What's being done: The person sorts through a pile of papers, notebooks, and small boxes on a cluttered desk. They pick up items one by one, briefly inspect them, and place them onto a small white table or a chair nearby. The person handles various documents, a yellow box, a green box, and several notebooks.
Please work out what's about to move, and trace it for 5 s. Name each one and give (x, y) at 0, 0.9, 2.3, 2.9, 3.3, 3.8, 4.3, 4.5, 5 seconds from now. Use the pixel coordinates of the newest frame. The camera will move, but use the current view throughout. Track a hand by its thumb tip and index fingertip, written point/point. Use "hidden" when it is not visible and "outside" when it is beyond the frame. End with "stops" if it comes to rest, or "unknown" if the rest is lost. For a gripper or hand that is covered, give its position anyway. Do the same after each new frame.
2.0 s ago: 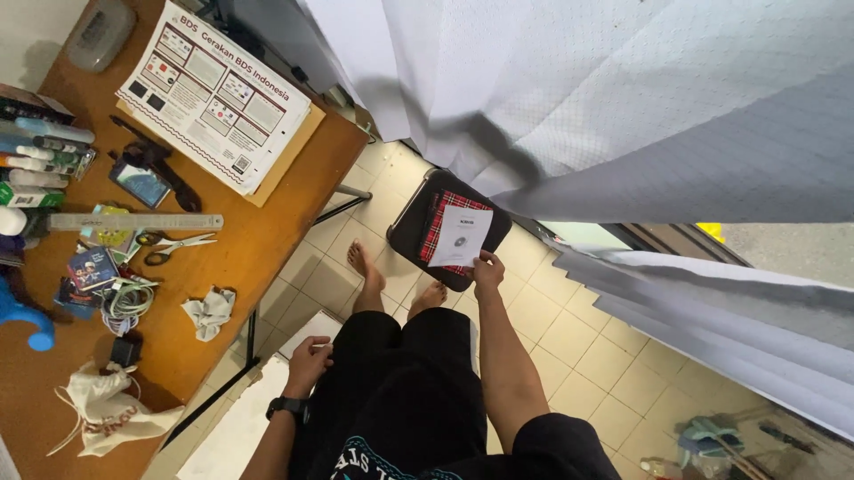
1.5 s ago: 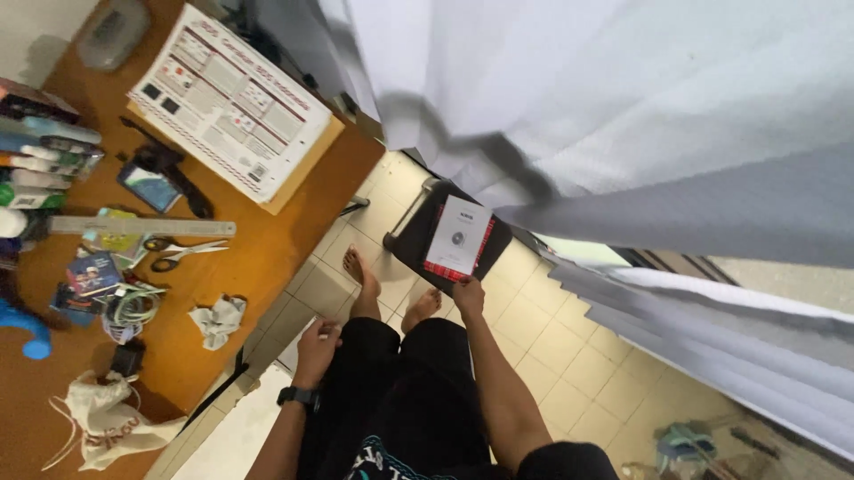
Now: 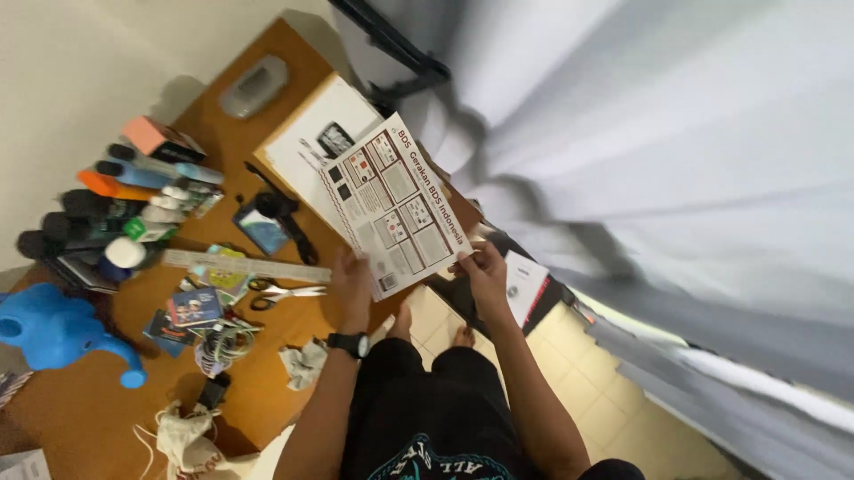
BDS Indonesia printed flyer: (395, 207) (506, 333) (511, 287) stops
white MARI Institute handout: (320, 143) (320, 143) (320, 143) (363, 173) (367, 166) (368, 173) (383, 213) (381, 218) (395, 234)
left hand: (365, 259)/(338, 247) (468, 370)/(451, 358) (402, 302)/(399, 291) (364, 248)/(349, 240) (368, 237)/(359, 236) (361, 225)/(363, 229) (379, 256)/(365, 257) (378, 266)/(367, 264) (382, 277)/(370, 275)
right hand: (461, 254)/(465, 247) (542, 375)/(542, 368) (466, 288)/(463, 285) (394, 219)/(411, 227) (392, 222)/(406, 234) (394, 227)/(401, 238) (419, 249)/(437, 254) (420, 258)/(435, 256) (441, 284)/(449, 279)

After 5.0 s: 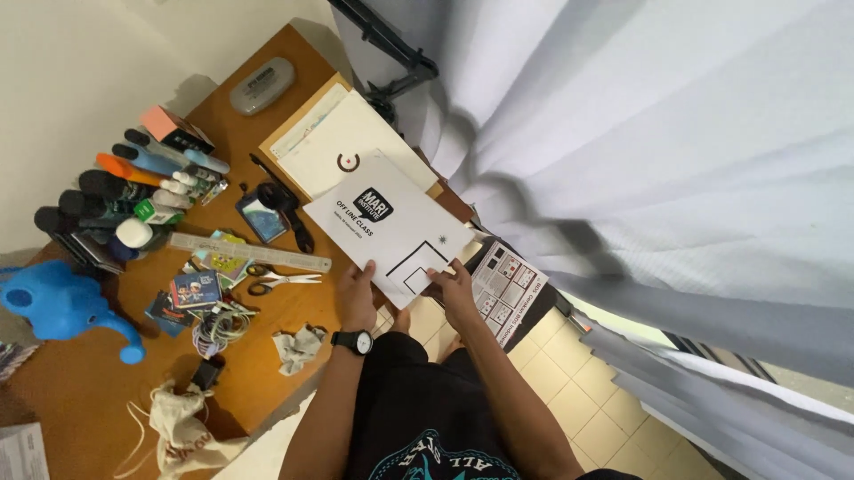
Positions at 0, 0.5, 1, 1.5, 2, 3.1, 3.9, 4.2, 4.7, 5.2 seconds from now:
white MARI Institute handout: (390, 227) (451, 301) (505, 325) (501, 286) stops
white CeriSa logo booklet: (352, 155) (352, 155) (352, 155) (352, 155) (352, 155) (364, 178) (382, 231) (396, 243) (499, 314) (504, 297)
left hand: (372, 258)/(361, 258) (438, 323)/(431, 316) (475, 362)/(462, 354) (432, 378)/(424, 372) (387, 285)/(387, 275) (358, 232)/(347, 220) (373, 273)/(363, 265) (381, 293)/(375, 283) (455, 326)/(445, 311) (440, 364)/(434, 351)
right hand: (430, 269)/(437, 265) (504, 335)/(502, 328) (537, 371)/(540, 361) (498, 361)/(506, 357) (461, 283)/(457, 278) (394, 211)/(406, 223) (423, 267)/(431, 270) (444, 285)/(449, 285) (531, 365)/(532, 351) (510, 351)/(514, 346)

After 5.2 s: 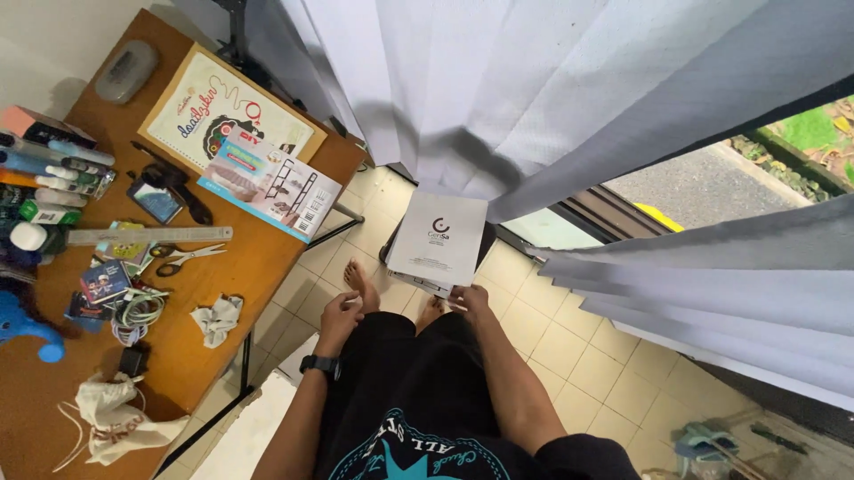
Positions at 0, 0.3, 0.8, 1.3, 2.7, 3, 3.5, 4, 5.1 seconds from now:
white CeriSa logo booklet: (439, 239) (452, 250) (452, 250) (452, 250) (452, 250) (452, 250) (452, 250) (452, 250) hidden
blue and white DIY product leaflet: (270, 184) (270, 184) (262, 181) (271, 183) (428, 226) (414, 209) stops
spiral notebook with head illustration: (224, 117) (224, 117) (224, 117) (224, 117) (224, 117) (224, 117) (252, 145) (264, 157) (384, 222)
left hand: (359, 301)/(357, 293) (331, 289)/(333, 279) (307, 234)/(296, 215) (313, 237)/(303, 216) (357, 295)/(358, 292) (300, 238)/(296, 230) (243, 185)/(233, 185) (237, 189)/(219, 185) (332, 250)/(329, 247)
right hand: (455, 289)/(461, 285) (438, 289)/(440, 283) (328, 204)/(338, 174) (325, 202)/(331, 197) (447, 285)/(449, 279) (368, 224)/(367, 219) (285, 156)/(297, 134) (294, 161)/(314, 148) (426, 252)/(431, 247)

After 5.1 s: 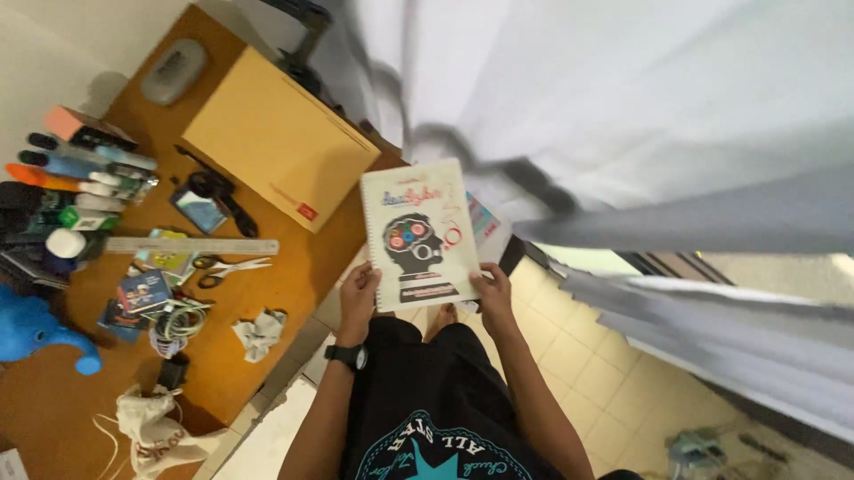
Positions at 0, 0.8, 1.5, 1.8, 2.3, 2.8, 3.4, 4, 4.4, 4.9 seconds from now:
spiral notebook with head illustration: (419, 235) (462, 245) (462, 245) (462, 245) (462, 245) (462, 245) (462, 245) (462, 245) hidden hidden
brown envelope with red logo: (280, 139) (280, 139) (271, 136) (286, 145) (284, 140) (276, 131) (266, 133) (331, 215) (447, 283) (470, 285)
left hand: (378, 269)/(372, 264) (394, 323)/(393, 315) (291, 210)/(282, 211) (301, 216)/(287, 216) (292, 208)/(285, 208) (289, 193)/(282, 194) (274, 183)/(260, 174) (298, 275)/(290, 253) (409, 323)/(405, 298) (414, 337)/(405, 319)
right hand: (472, 274)/(475, 268) (485, 308)/(492, 311) (357, 203)/(366, 195) (341, 195)/(355, 195) (336, 203)/(338, 213) (316, 188)/(326, 197) (317, 173)/(336, 177) (390, 243)/(391, 226) (487, 317)/(489, 300) (497, 317)/(500, 303)

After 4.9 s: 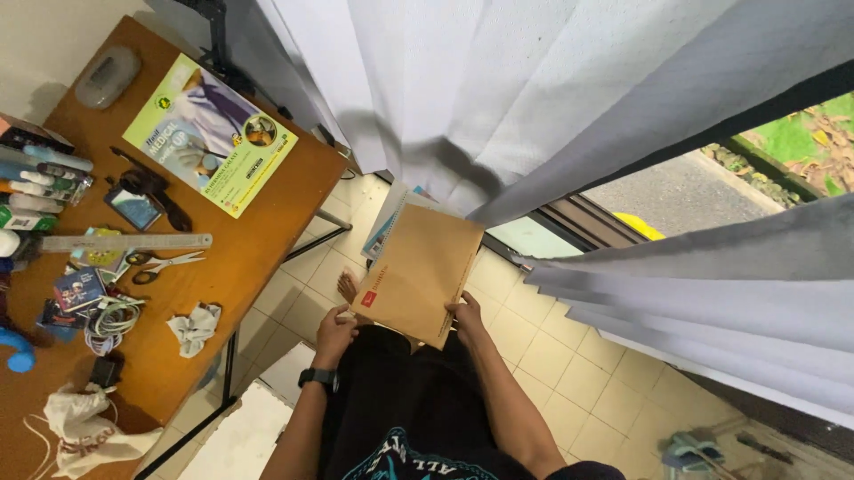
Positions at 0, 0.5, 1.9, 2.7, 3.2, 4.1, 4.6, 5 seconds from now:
brown envelope with red logo: (419, 273) (409, 242) (405, 275) stops
green medical check-up folder: (209, 136) (209, 136) (216, 137) (211, 138) (212, 144) (421, 286) (427, 241) (411, 235)
left hand: (354, 322)/(347, 306) (338, 346)/(340, 340) (222, 189)/(214, 193) (183, 176)/(177, 183) (204, 185)/(203, 187) (380, 309)/(367, 300) (351, 345)/(347, 333) (339, 368)/(337, 362)
right hand: (446, 303)/(451, 291) (430, 277)/(432, 265) (271, 161)/(274, 143) (270, 137)/(272, 126) (254, 161)/(242, 137) (459, 328)/(462, 314) (448, 289)/(461, 282) (432, 323)/(432, 315)

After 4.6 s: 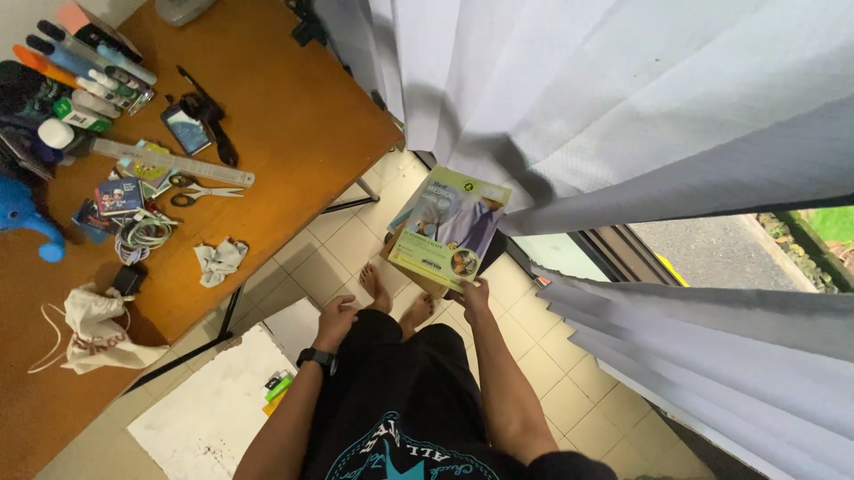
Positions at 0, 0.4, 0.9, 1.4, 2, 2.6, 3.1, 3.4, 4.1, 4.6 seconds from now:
green medical check-up folder: (450, 228) (434, 218) stops
steel ruler: (173, 161) (173, 161) (173, 161) (173, 161) (162, 158) (167, 147) (275, 159) (425, 228) (440, 218) (440, 218)
left hand: (355, 309)/(353, 298) (338, 328)/(336, 322) (318, 308)/(320, 303) (230, 289)/(232, 276) (238, 278)/(222, 256) (220, 273)/(217, 258) (229, 233)/(230, 222) (309, 279)/(315, 276) (330, 309)/(333, 304) (240, 208)/(241, 199)
right hand: (459, 280)/(473, 276) (436, 308)/(438, 301) (410, 282)/(407, 275) (253, 211)/(262, 206) (215, 181)/(215, 164) (212, 170)/(223, 171) (295, 219)/(291, 213) (411, 266)/(416, 256) (414, 288)/(413, 282) (319, 199)/(318, 197)

